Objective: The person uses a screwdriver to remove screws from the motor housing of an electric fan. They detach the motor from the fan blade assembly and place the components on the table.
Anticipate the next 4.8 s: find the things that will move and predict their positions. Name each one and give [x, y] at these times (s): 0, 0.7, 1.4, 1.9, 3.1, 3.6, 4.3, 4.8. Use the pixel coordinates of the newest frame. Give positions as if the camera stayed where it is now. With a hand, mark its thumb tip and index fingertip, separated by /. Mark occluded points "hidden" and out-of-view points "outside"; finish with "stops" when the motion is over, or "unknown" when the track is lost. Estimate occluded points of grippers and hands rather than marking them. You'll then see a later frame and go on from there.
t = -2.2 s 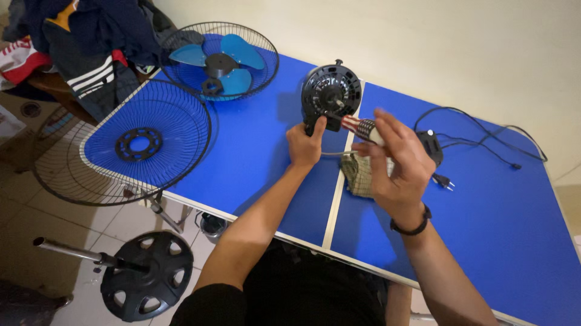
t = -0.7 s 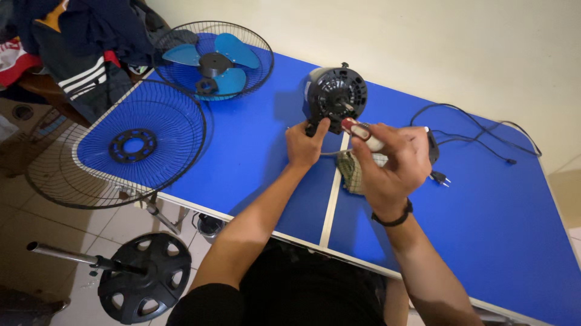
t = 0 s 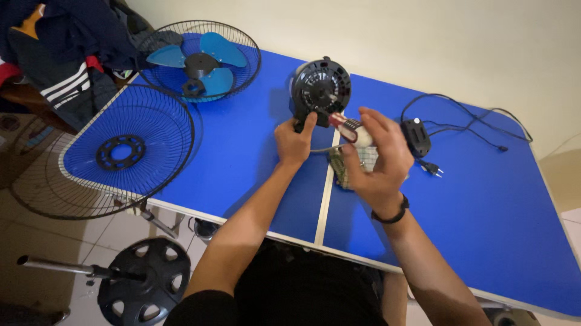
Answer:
black fan motor housing: [320, 90] [322, 90] [330, 97] [352, 101] [357, 102] [358, 102] [360, 106] [360, 107]
red and white screwdriver: [342, 125] [340, 129] [361, 153] [372, 145] [356, 151] [358, 150] [355, 153] [354, 153]
left hand: [315, 114]/[308, 129] [314, 114]/[309, 130] [335, 131]/[329, 124] [353, 142]/[345, 133] [354, 138]/[344, 131] [357, 140]/[347, 130] [357, 141]/[341, 138] [357, 141]/[343, 138]
right hand: [347, 141]/[364, 118] [338, 143]/[359, 125] [352, 106]/[348, 97] [376, 111]/[364, 105] [382, 112]/[375, 96] [384, 113]/[379, 96] [388, 116]/[360, 108] [388, 117]/[363, 104]

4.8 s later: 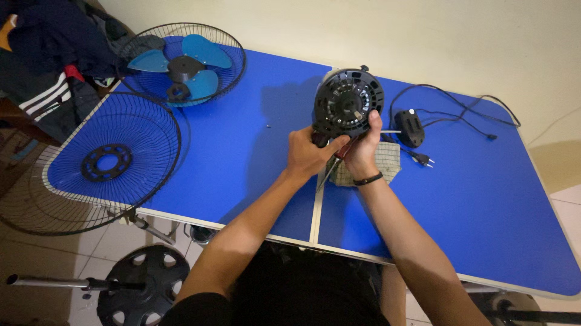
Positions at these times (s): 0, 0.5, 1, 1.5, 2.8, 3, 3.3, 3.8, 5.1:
black fan motor housing: [348, 102] [351, 104] [351, 103] [350, 101] [328, 99] [328, 97] [335, 101] stops
red and white screwdriver: [344, 149] [346, 152] [346, 151] [345, 150] [390, 174] [379, 146] [392, 136] [386, 122] [376, 124]
left hand: [346, 137]/[332, 135] [340, 139]/[333, 131] [341, 137]/[333, 130] [341, 132]/[333, 128] [325, 128]/[315, 136] [324, 127]/[316, 133] [329, 131]/[320, 133] stops
right hand: [376, 112]/[350, 99] [380, 114]/[352, 103] [380, 109]/[355, 97] [382, 104]/[351, 104] [356, 161]/[358, 155] [362, 140]/[366, 138] [371, 126]/[371, 122] [361, 112]/[363, 104] [354, 116]/[356, 107]

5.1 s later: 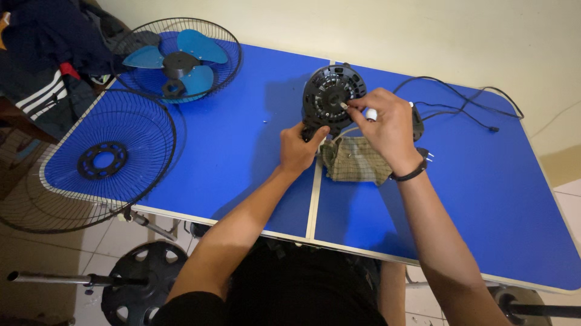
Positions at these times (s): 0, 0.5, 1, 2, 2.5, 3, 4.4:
red and white screwdriver: [372, 118] [375, 114] [384, 117] [410, 116] [393, 123] [384, 121] [377, 112]
right hand: [350, 110]/[351, 102] [353, 106]/[357, 99] [361, 96]/[369, 103] [419, 123]/[462, 111] [397, 135]/[437, 118] [389, 134]/[419, 115] [404, 128]/[409, 104]

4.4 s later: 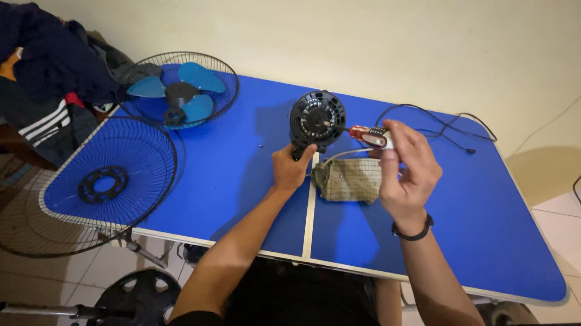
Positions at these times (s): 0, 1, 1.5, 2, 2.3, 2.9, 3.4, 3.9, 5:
red and white screwdriver: [363, 134] [363, 140] [372, 147] [369, 146] [376, 147] [371, 143] [366, 145] stops
right hand: [387, 148]/[391, 127] [387, 161]/[395, 139] [396, 156]/[404, 148] [385, 158]/[404, 138] [395, 153]/[406, 134] [388, 154]/[406, 133] [387, 169]/[394, 142] [392, 162]/[403, 137] [379, 163]/[389, 144]

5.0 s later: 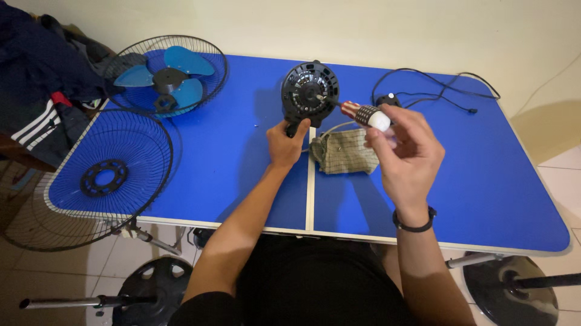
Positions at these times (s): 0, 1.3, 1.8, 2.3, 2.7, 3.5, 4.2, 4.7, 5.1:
right hand: [373, 129]/[382, 108] [376, 113]/[394, 130] [387, 112]/[384, 98] [383, 108]/[389, 95] [386, 114]/[391, 94] [379, 122]/[387, 92] [380, 116]/[385, 96] [376, 116]/[383, 91] [368, 111]/[385, 97]

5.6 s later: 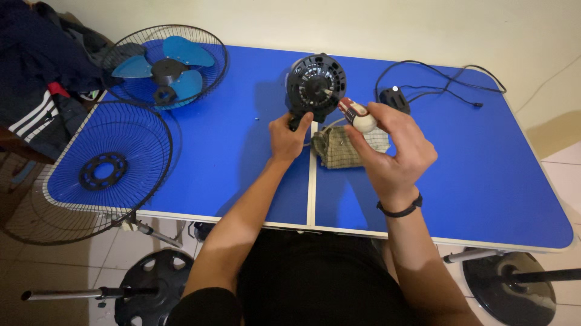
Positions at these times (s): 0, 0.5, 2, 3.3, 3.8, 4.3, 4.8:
black fan motor housing: [316, 86] [315, 86] [331, 94] [316, 87] [321, 90] [325, 95] [325, 97]
red and white screwdriver: [351, 110] [382, 146] [356, 133] [355, 129] [360, 77] [332, 78] [334, 77]
left hand: [311, 113]/[303, 120] [310, 113]/[303, 126] [333, 132]/[320, 122] [315, 117]/[306, 118] [321, 120]/[310, 118] [324, 124]/[313, 120] [325, 125]/[313, 120]
right hand: [349, 122]/[373, 106] [395, 92]/[382, 91] [357, 87]/[348, 93] [341, 136]/[347, 132] [334, 79]/[339, 76] [322, 90]/[321, 84] [324, 87]/[321, 82]

